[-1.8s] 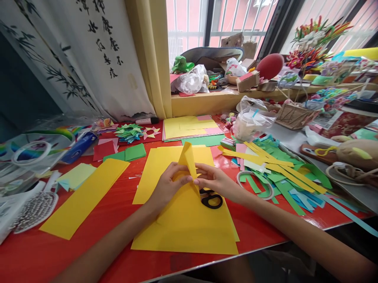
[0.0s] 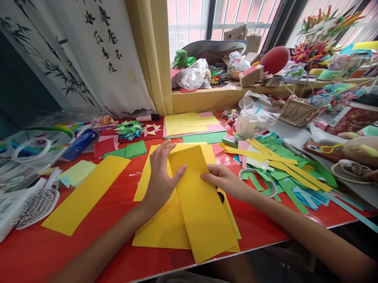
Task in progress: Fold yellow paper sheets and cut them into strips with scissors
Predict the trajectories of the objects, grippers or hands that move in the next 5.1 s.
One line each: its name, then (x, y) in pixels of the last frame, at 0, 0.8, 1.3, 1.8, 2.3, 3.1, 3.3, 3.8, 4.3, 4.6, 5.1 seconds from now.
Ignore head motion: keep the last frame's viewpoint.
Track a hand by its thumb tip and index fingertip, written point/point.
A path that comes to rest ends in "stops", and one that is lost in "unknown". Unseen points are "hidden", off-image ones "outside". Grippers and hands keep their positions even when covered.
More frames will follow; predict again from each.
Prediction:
folded yellow paper sheet: (200, 200) (206, 199) (230, 169) (250, 176) (235, 200) (218, 192) (214, 198) (212, 202) stops
black-handled scissors: (221, 197) (221, 197) (203, 194) (198, 177) (116, 199) (114, 209) stops
stack of large yellow sheets: (174, 209) (174, 209) (174, 209) (174, 209) (174, 209) (171, 186) (176, 196) stops
left hand: (185, 165)/(180, 147) (183, 168)/(189, 157) (204, 199)/(203, 174) (189, 182)/(201, 171) (111, 202)/(119, 189) (178, 236)/(177, 210) (170, 186)/(172, 180) (179, 169)/(182, 162) (180, 171)/(182, 159) (179, 171)/(184, 160) (182, 177)/(188, 165)
right hand: (201, 175)/(193, 176) (203, 167)/(194, 169) (216, 150)/(219, 157) (227, 149)/(227, 157) (204, 166)/(200, 177) (196, 163)/(205, 171) (198, 162)/(197, 165) (202, 165)/(197, 162) (200, 166)/(196, 164) (201, 166)/(196, 162) (203, 164)/(198, 159)

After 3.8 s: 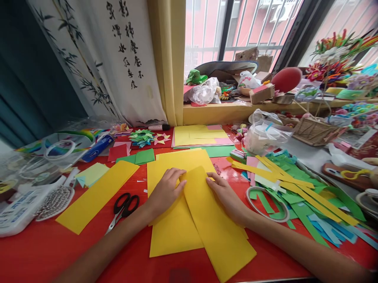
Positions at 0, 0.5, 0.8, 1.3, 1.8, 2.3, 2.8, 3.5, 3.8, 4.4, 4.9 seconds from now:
folded yellow paper sheet: (216, 219) (216, 220) (216, 220) (214, 218) (211, 228) (212, 235) (215, 237) (220, 238) (220, 238) (214, 245) (217, 246)
left hand: (185, 180)/(188, 173) (185, 182)/(188, 170) (185, 182)/(190, 171) (187, 188)/(194, 176) (187, 185)/(190, 171) (189, 184)/(192, 181) (185, 188)/(187, 178) (184, 193)/(192, 185) (184, 194)/(191, 188) (187, 197)/(196, 187) (187, 198)/(194, 186)
right hand: (208, 178)/(203, 175) (206, 179)/(202, 177) (206, 179)/(202, 175) (209, 177)/(204, 171) (201, 188)/(193, 181) (204, 192)/(191, 180) (203, 193)/(192, 186) (205, 195)/(192, 189) (206, 196)/(193, 190) (202, 195)/(191, 191) (203, 193)/(193, 191)

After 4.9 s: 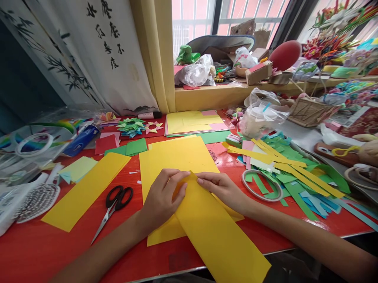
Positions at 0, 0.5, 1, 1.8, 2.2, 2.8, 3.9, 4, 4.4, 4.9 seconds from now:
folded yellow paper sheet: (215, 231) (215, 231) (218, 230) (220, 230) (218, 228) (218, 214) (196, 229) (196, 231) (194, 233) (194, 235)
left hand: (182, 186)/(189, 174) (184, 186)/(189, 173) (183, 186)/(188, 177) (184, 184)/(187, 185) (184, 185)/(186, 195) (174, 175)/(176, 180) (178, 190)/(185, 186) (180, 191)/(187, 188) (184, 191)/(187, 194) (188, 191)/(190, 195)
right hand: (199, 181)/(188, 179) (199, 183)/(188, 185) (198, 184)/(189, 187) (197, 186)/(187, 185) (196, 192)/(199, 195) (213, 159)/(216, 164) (198, 184)/(196, 190) (196, 187)/(194, 193) (195, 190)/(192, 194) (194, 192)/(191, 198)

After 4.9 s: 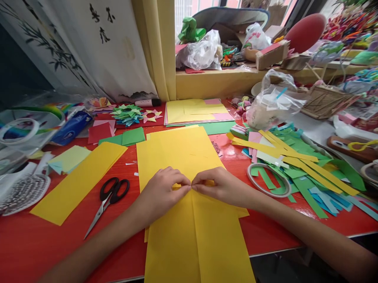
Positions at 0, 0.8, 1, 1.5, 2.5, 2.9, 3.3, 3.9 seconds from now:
folded yellow paper sheet: (196, 233) (197, 235) (196, 235) (217, 219) (208, 194) stops
left hand: (190, 185)/(192, 190) (188, 187)/(190, 193) (189, 187)/(190, 192) (183, 172)/(187, 176) (172, 157)/(172, 161) stops
right hand: (196, 186)/(193, 192) (196, 189)/(194, 194) (195, 189)/(193, 193) (198, 166)/(198, 171) (196, 160)/(187, 152) (196, 160)/(187, 152) unknown

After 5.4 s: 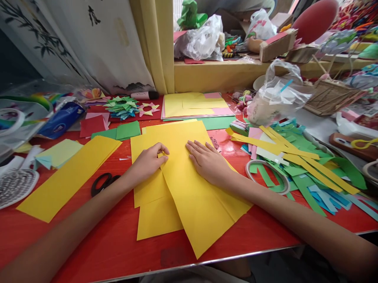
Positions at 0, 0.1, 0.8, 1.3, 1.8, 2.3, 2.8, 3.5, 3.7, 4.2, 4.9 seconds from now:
folded yellow paper sheet: (202, 191) (202, 191) (200, 189) (199, 187) (199, 187) (200, 186) (201, 186) (193, 179) (194, 179) (194, 179) (190, 171)
left hand: (167, 156)/(168, 154) (167, 156)/(168, 154) (169, 155)/(170, 152) (169, 156)/(175, 150) (169, 157)/(175, 151) (170, 157)/(177, 152) (170, 158)/(176, 154) (169, 158)/(171, 152) (168, 160)/(173, 155) (169, 161)/(175, 157) (165, 153)/(170, 151)

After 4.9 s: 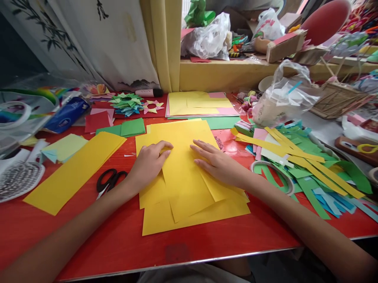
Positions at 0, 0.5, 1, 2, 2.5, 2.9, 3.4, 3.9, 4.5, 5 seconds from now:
folded yellow paper sheet: (195, 170) (195, 168) (194, 167) (186, 155) (186, 157) (185, 156) (184, 155) (188, 152) (187, 154) (186, 155)
left hand: (170, 151)/(174, 149) (175, 162)/(179, 161) (175, 164)/(178, 166) (171, 155)/(172, 153) (177, 164)/(179, 164) (178, 165)/(181, 165) (178, 165)/(180, 165) (174, 157)/(177, 159) (176, 160)/(179, 161) (175, 161)/(179, 161)

